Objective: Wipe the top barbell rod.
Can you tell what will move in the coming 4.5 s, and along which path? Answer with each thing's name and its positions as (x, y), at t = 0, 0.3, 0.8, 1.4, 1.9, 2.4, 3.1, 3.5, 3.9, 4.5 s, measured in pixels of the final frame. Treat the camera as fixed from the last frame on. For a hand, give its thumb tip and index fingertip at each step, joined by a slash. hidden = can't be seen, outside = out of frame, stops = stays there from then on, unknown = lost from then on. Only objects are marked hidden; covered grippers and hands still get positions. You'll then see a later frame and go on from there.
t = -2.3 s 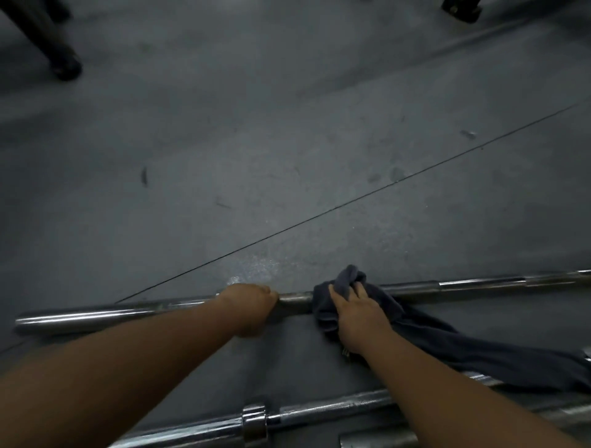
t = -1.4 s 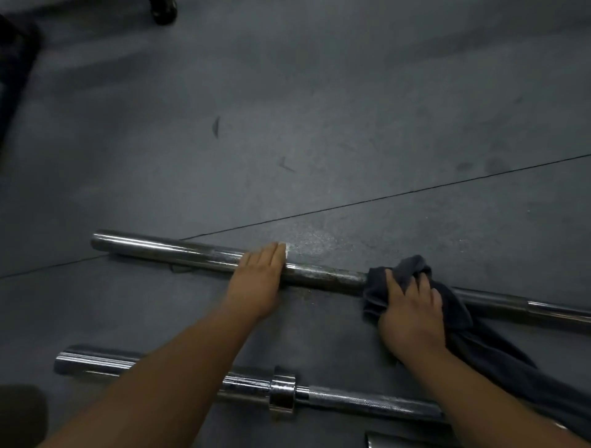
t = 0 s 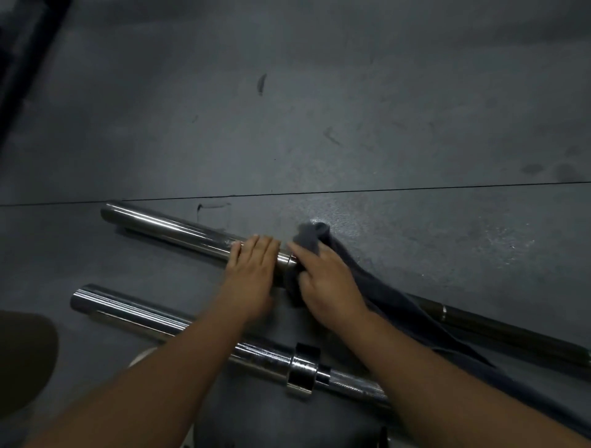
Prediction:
dark blue-gray rag: (369, 296) (392, 332) (362, 323) (389, 333) (487, 339) (526, 363) (509, 375) (575, 399) (570, 407) (514, 379)
long steel barbell rod: (356, 286) (355, 285) (348, 312) (356, 294) (405, 289) (468, 313) outside outside outside outside
left hand: (269, 283)/(276, 234) (260, 284)/(277, 233) (257, 315)/(274, 269) (272, 275)/(288, 234) (330, 270)/(337, 255) (375, 285)/(371, 274) (404, 305)/(407, 283) (439, 341)/(435, 312) (452, 342)/(454, 309) (448, 342)/(455, 304)
right hand: (308, 271)/(291, 243) (321, 319)/(297, 289) (305, 317)/(308, 278) (377, 311)/(378, 280) (443, 310)/(436, 279) (440, 322)/(439, 296) (487, 356)/(481, 305) (516, 361)/(494, 325) (498, 364)/(493, 308) (511, 368)/(510, 310)

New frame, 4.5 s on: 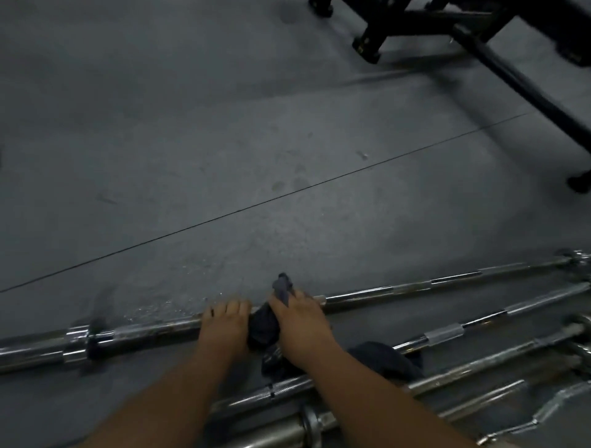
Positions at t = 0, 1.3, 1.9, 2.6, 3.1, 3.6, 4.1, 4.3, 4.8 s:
dark blue-gray rag: (282, 342) (371, 332) (380, 328) (396, 310) (429, 300) (439, 300) (445, 301) (469, 299) (461, 300)
long steel barbell rod: (411, 288) (408, 284) (412, 284) (395, 278) (395, 278) (404, 277) (393, 282) (402, 280) (419, 278)
left hand: (245, 338)/(246, 306) (324, 299)/(319, 299) (364, 318)/(351, 297) (355, 288)/(352, 279) (404, 294)/(403, 272) (408, 292)/(411, 276) (418, 282)/(405, 278) (421, 289)/(412, 276) (432, 290)/(432, 267)
right hand: (278, 335)/(269, 295) (387, 302)/(371, 278) (384, 293)/(371, 274) (402, 289)/(393, 265) (435, 284)/(421, 265) (454, 282)/(440, 263) (456, 296)/(437, 270) (494, 286)/(477, 258) (474, 286)/(460, 259)

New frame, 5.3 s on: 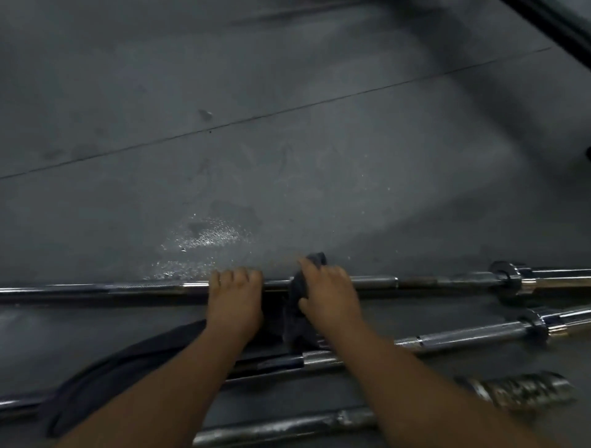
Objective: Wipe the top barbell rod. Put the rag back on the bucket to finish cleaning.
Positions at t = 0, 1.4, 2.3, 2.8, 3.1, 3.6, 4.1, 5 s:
dark blue-gray rag: (277, 323) (413, 319) (337, 332) (329, 321) (321, 320) (356, 327) (325, 321) hidden
long steel barbell rod: (180, 289) (254, 294) (153, 290) (147, 290) (144, 290) stops
left hand: (241, 311)/(245, 289) (322, 293)/(322, 277) (291, 293)/(290, 252) (276, 321)/(270, 269) (272, 320)/(266, 268) (280, 340)/(268, 342) (270, 260)/(260, 233) unknown
right hand: (307, 301)/(304, 269) (469, 295)/(475, 263) (341, 285)/(336, 238) (312, 299)/(294, 263) (303, 316)/(282, 271) (285, 351)/(307, 313) (310, 298)/(313, 277) unknown

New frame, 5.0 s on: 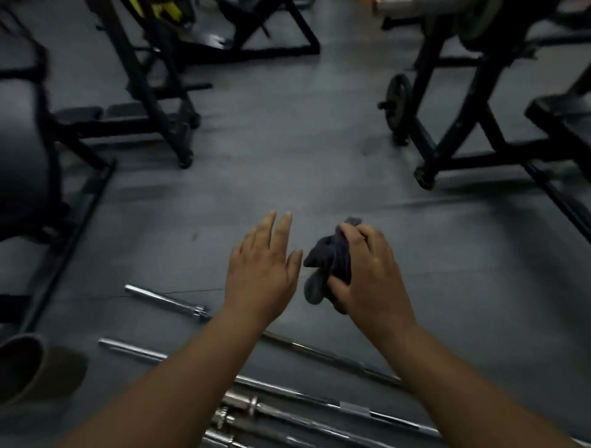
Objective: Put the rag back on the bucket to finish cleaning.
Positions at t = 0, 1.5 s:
dark blue-gray rag: (334, 263) outside
left hand: (296, 249)/(283, 213) outside
right hand: (329, 279)/(343, 228) outside

